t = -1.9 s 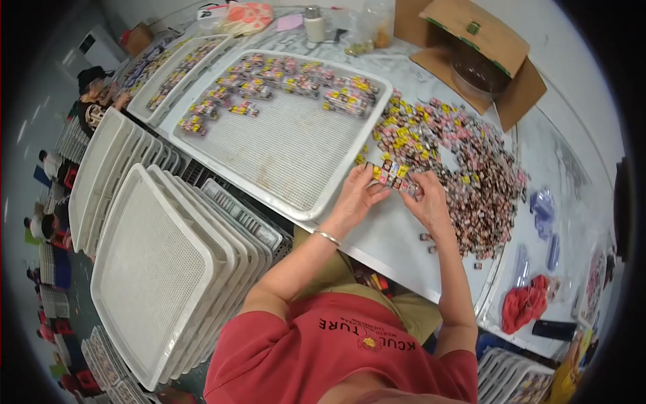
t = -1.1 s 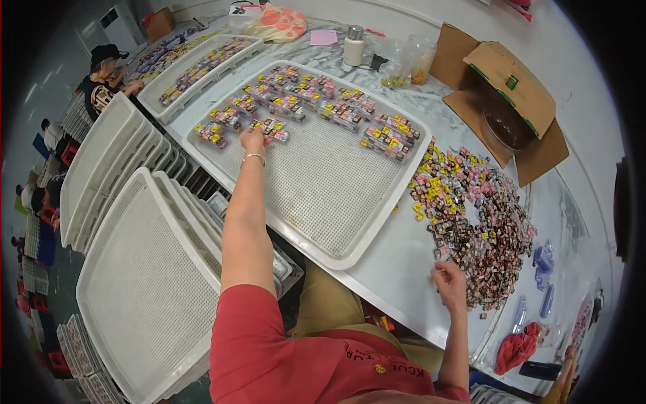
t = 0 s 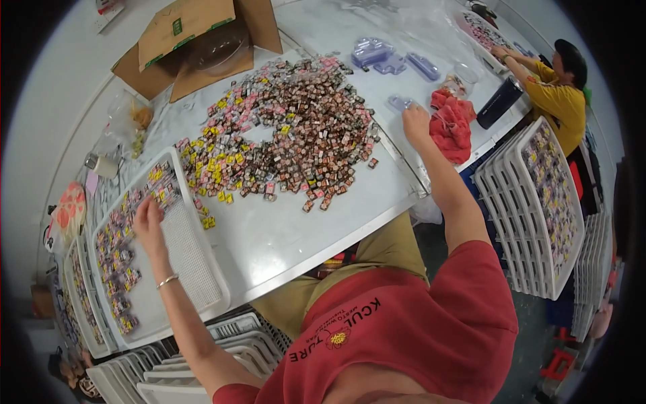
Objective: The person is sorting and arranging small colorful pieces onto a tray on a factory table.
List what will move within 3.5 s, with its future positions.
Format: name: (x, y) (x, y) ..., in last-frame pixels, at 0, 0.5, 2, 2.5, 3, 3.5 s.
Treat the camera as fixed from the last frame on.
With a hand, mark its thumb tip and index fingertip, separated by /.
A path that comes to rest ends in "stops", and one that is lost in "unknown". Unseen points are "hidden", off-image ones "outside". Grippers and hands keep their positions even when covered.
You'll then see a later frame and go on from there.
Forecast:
clear plastic blister tray: (403, 105) (383, 116) (272, 242) stops
small black tile: hidden hidden (246, 214) (271, 247) stops
small dark brown tile: hidden hidden hidden (280, 187) (286, 233) (281, 243)
left hand: (152, 202)/(152, 195) (239, 204)/(240, 198) (236, 216)/(240, 206) (267, 242)/(261, 231) (264, 242)/(259, 231) (271, 252)/(266, 243)
right hand: (403, 114)/(409, 113) (385, 112)/(383, 109) (291, 186)/(289, 186) (286, 188)/(277, 187) (289, 236)/(280, 231) (284, 247)/(278, 241)

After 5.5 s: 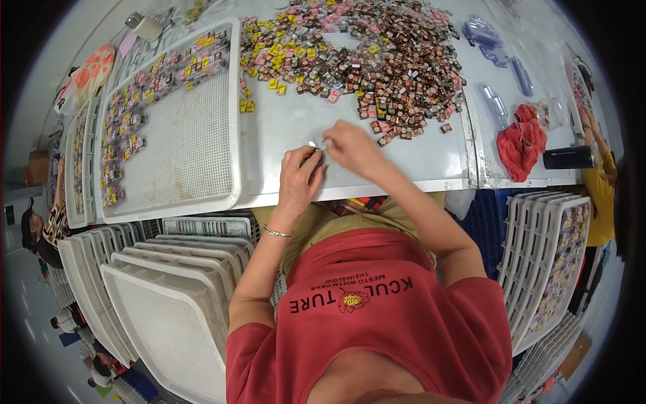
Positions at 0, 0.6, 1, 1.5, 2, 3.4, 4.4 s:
small pink picture tile: hidden (324, 91) (331, 149) stops
small pink and white tile: hidden hidden hidden hidden hidden (288, 20) (334, 148)
left hand: (321, 169)/(320, 153) (326, 171)/(323, 150) (329, 171)/(325, 154) (324, 169)/(322, 152) (334, 161)/(337, 148) (345, 165)/(348, 151) (290, 147)/(289, 135)
right hand: (333, 146)/(328, 138) (331, 98)/(329, 93) (335, 154)/(332, 150) (392, 136)/(388, 128) (379, 68)/(378, 63) (287, 28)/(286, 25) (323, 75)/(311, 72)

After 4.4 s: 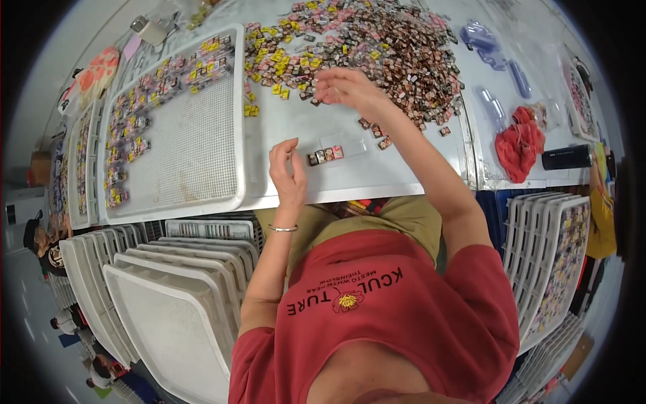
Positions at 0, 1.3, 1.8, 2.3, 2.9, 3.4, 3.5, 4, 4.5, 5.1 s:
small pale gray tile: hidden (342, 126) (348, 153) stops
small yellow tile: hidden hidden hidden hidden (325, 65) (357, 153) stops
left hand: (295, 151)/(294, 140) (329, 131)/(330, 129) (336, 174)/(340, 161) (340, 174)/(345, 159) (297, 155)/(298, 143) (342, 172)/(343, 149) (346, 176)/(346, 149) (348, 178)/(349, 151) unknown
right hand: (328, 82)/(316, 79) (347, 123)/(341, 117) (351, 150)/(349, 148) (356, 115)/(353, 115) (335, 66)/(328, 59) (361, 157)/(350, 144) (363, 155)/(355, 140) (363, 152)/(358, 145) (358, 156)/(358, 146) (358, 145)/(356, 143)

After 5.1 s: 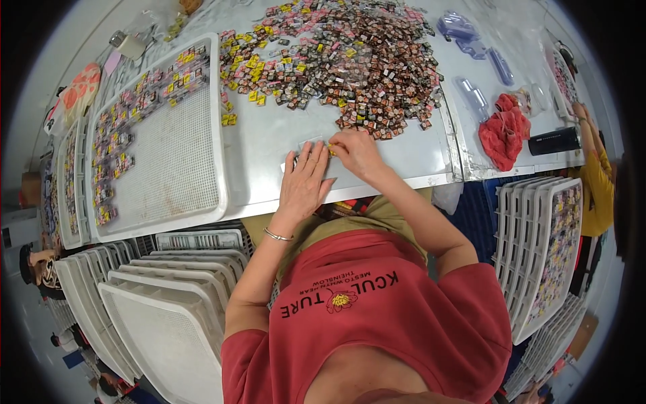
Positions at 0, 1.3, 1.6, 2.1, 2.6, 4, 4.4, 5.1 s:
clear plastic blister tray: (312, 150) (313, 153) (313, 153) (313, 153) (313, 153) (314, 155) (294, 152) (296, 147)
small yellow tile: (332, 150) (321, 141) stops
small brown tile: hidden (344, 101) (350, 110) (345, 130) (340, 148) (353, 128) hidden hidden
left hand: (331, 179)/(326, 148) (264, 176)/(264, 165) (271, 150)/(273, 141) (329, 170)/(334, 151) (286, 161)/(290, 143) (334, 172)/(333, 142) (321, 169)/(316, 139) unknown
right hand: (336, 144)/(334, 142) (343, 108)/(340, 106) (349, 118)/(344, 111) (343, 152)/(336, 147) (341, 153)/(334, 143) (354, 142)/(351, 124) (337, 92)/(336, 67) (341, 55)/(341, 52)

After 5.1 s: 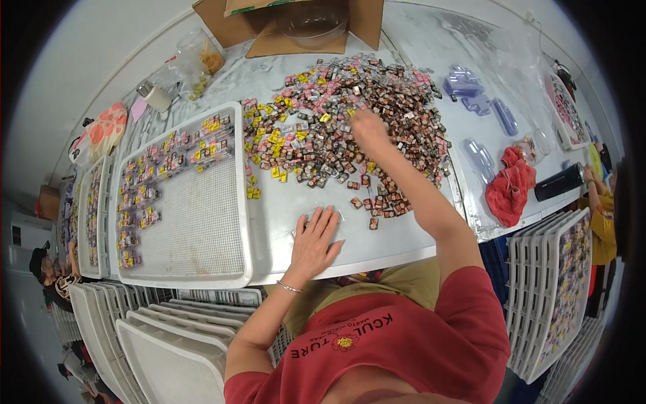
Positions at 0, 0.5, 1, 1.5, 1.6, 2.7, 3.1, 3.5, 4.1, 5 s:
small yellow tile: hidden hidden hidden hidden hidden hidden hidden (344, 133) (345, 220) hidden
right hand: (357, 128)/(356, 124) (301, 108)/(302, 94) (352, 128)/(347, 119) (365, 239)/(363, 207) (366, 231)/(365, 200) (341, 134)/(334, 131) (333, 138)/(325, 129) (341, 136)/(339, 129) (347, 214)/(340, 209) (354, 234)/(336, 219)

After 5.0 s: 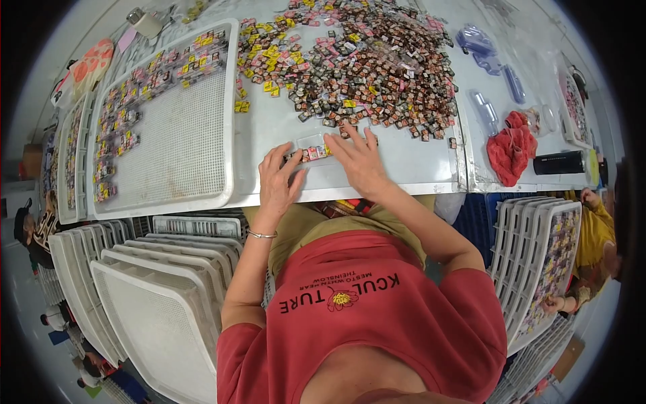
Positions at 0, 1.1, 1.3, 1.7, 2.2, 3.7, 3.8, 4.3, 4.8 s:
small brown tile: hidden (392, 136) (394, 133) (396, 131) (401, 127) (319, 141) (318, 143) (322, 143) hidden
left hand: (302, 172)/(300, 151) (338, 102)/(337, 97) (341, 103)/(343, 98) (345, 100)/(347, 100) (343, 104)/(346, 98) (309, 141)/(307, 136) (308, 141)/(307, 138) (287, 131)/(292, 126) (321, 142)/(323, 136)
right hand: (348, 159)/(331, 139) (386, 142)/(388, 128) (388, 139)/(390, 123) (393, 135)/(396, 122) (397, 136)/(400, 121) (323, 141)/(322, 140) (324, 139)/(323, 138) (344, 93)/(340, 88) (340, 99)/(339, 94)

